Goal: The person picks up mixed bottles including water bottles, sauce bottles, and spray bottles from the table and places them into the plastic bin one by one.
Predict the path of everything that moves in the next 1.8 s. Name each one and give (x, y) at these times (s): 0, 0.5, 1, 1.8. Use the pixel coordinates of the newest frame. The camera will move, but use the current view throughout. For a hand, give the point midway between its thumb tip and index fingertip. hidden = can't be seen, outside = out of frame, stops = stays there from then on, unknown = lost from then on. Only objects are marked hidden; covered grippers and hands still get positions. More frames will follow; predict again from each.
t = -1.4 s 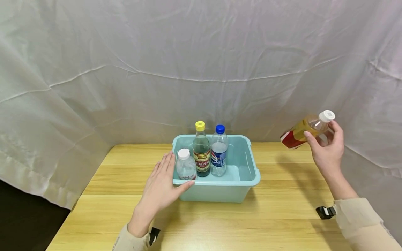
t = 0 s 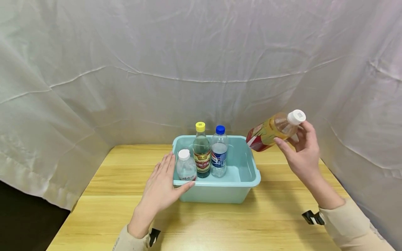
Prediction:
white-capped drink bottle with yellow and red label: (274, 131) (256, 139) (240, 150) (222, 163)
right hand: (286, 128) (267, 135) (248, 146) (226, 155)

